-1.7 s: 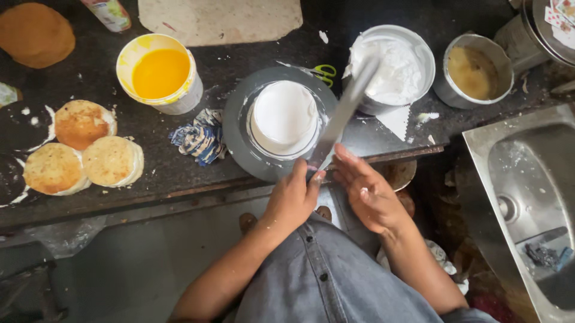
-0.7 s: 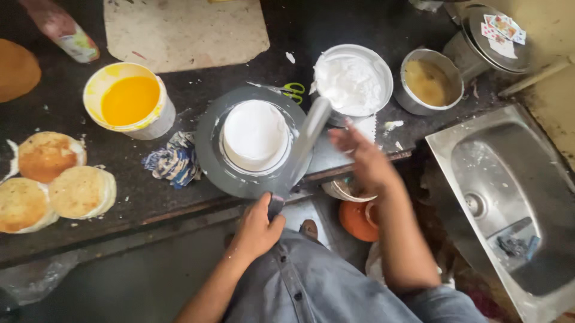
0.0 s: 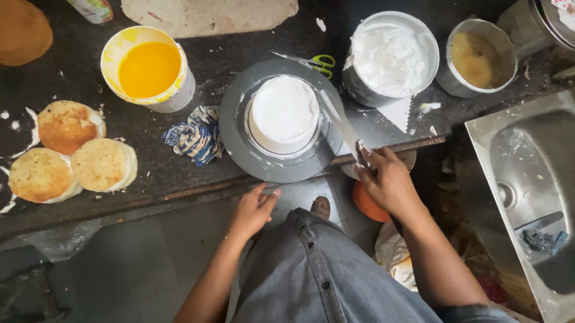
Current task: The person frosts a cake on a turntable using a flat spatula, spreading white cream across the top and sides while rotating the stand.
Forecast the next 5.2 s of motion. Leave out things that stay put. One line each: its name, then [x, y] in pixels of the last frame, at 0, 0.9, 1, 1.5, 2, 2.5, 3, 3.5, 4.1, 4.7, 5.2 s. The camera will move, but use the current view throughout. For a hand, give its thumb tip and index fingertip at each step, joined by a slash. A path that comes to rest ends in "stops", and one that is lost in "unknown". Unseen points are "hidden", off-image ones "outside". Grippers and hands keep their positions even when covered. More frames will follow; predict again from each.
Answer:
long metal spatula with black handle: [352, 145] [410, 190] [397, 155] [332, 114] [351, 138] [326, 141] [371, 147] [328, 129] [339, 137] [319, 143] [364, 168]
round grey cake turntable: [281, 121] [281, 121] [281, 121] [281, 121] [281, 133] [277, 129] [286, 131] [286, 131] [273, 129] [279, 125] [260, 146]
white frosted cake: [284, 113] [284, 113] [284, 113] [284, 113] [284, 124] [279, 121] [288, 121] [288, 121] [276, 119] [281, 117] [260, 142]
left hand: [278, 192]/[267, 182] [362, 212]/[351, 199] [352, 199]/[349, 189] [326, 206]/[319, 205] [244, 176]/[227, 166] [251, 176]/[225, 159] [332, 203]/[329, 189] [315, 182]/[311, 174] [233, 168]/[223, 155] [249, 173]/[231, 158] [331, 213]/[323, 204]
right hand: [360, 169]/[363, 149] [429, 98]/[427, 99] [450, 81]/[448, 83] [331, 164]/[337, 132] [350, 157]/[355, 149] [329, 161]/[332, 154] [354, 151]/[352, 146] [336, 160]/[332, 135] [339, 154]/[345, 145] [319, 155]/[320, 148] [351, 140]/[351, 137]

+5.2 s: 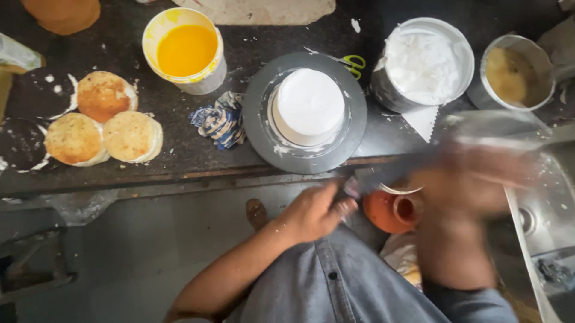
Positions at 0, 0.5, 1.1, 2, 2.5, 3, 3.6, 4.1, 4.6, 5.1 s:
long metal spatula with black handle: [395, 169] [349, 135] [375, 135] [337, 136] [391, 175] [374, 111] [373, 138] [347, 144] [417, 184] [381, 120]
round grey cake turntable: [305, 113] [305, 113] [305, 113] [305, 113] [305, 113] [305, 113] [316, 112] [330, 104] stops
white frosted cake: [308, 106] [308, 106] [308, 106] [308, 106] [308, 106] [308, 106] [321, 106] [335, 98] stops
left hand: [352, 207]/[344, 197] [329, 183]/[326, 182] [300, 185]/[302, 188] [307, 194]/[312, 186] [355, 191]/[353, 177] [350, 182]/[343, 174] [283, 162]/[267, 144] [305, 180]/[296, 171] [361, 201]/[351, 186] [348, 178]/[339, 164]
right hand: [386, 140]/[386, 138] [373, 168]/[372, 141] [375, 159]/[386, 148] [349, 151]/[345, 138] [436, 112]/[438, 105] [357, 155]/[370, 127] [374, 157]/[381, 150] [356, 162]/[349, 151] [444, 124]/[447, 118] [358, 153]/[365, 128]

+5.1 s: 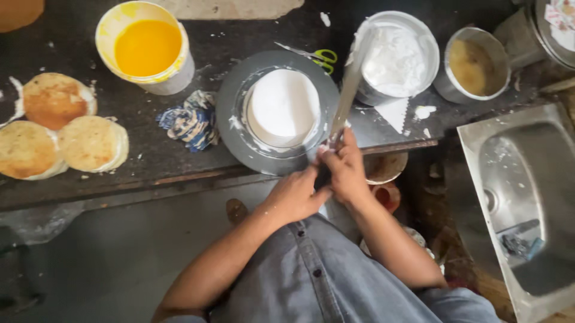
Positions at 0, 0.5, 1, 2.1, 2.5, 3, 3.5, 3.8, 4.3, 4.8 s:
long metal spatula with black handle: [341, 117] [350, 123] [325, 135] [313, 127] [330, 102] [328, 123] [307, 134] [292, 112] [353, 131] [307, 104]
round grey cake turntable: [278, 113] [279, 112] [270, 120] [264, 117] [264, 117] [267, 107] [267, 107] [270, 111] stops
white frosted cake: [282, 107] [282, 106] [272, 113] [267, 110] [267, 110] [269, 100] [262, 99] [257, 104] stops
left hand: [319, 180]/[308, 166] [258, 162]/[256, 159] [248, 167]/[247, 166] [287, 179]/[287, 190] [240, 148]/[216, 135] [241, 157]/[235, 151] [248, 160]/[242, 158] [285, 189]/[290, 183] [314, 193]/[304, 188] [247, 157]/[233, 147]
right hand: [324, 153]/[329, 127] [354, 146]/[359, 136] [327, 154]/[332, 145] [386, 102]/[387, 86] [331, 142]/[337, 126] [329, 140]/[334, 131] [313, 150]/[318, 143] [299, 150]/[289, 143] [413, 88]/[415, 88] [306, 145]/[314, 116]

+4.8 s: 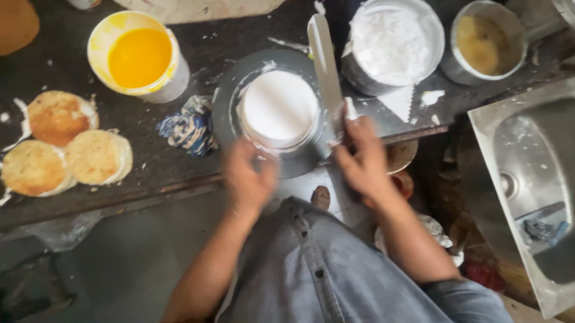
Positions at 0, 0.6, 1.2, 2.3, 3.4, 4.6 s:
long metal spatula with black handle: [335, 103] [353, 123] [312, 157] [351, 101] [316, 143] [336, 107]
round grey cake turntable: [275, 114] [290, 108] [286, 109] [286, 109] [293, 109] [278, 105]
white frosted cake: [279, 108] [288, 101] [292, 102] [292, 102] [297, 102] [282, 99]
left hand: [271, 154]/[258, 143] [266, 157]/[256, 149] [284, 170]/[279, 171] [312, 171]/[304, 165] [273, 161]/[261, 151] [316, 166]/[306, 157]
right hand: [331, 145]/[341, 115] [354, 142]/[360, 132] [331, 176]/[319, 160] [343, 151]/[351, 118] [326, 160]/[327, 149] [320, 141]/[330, 109]

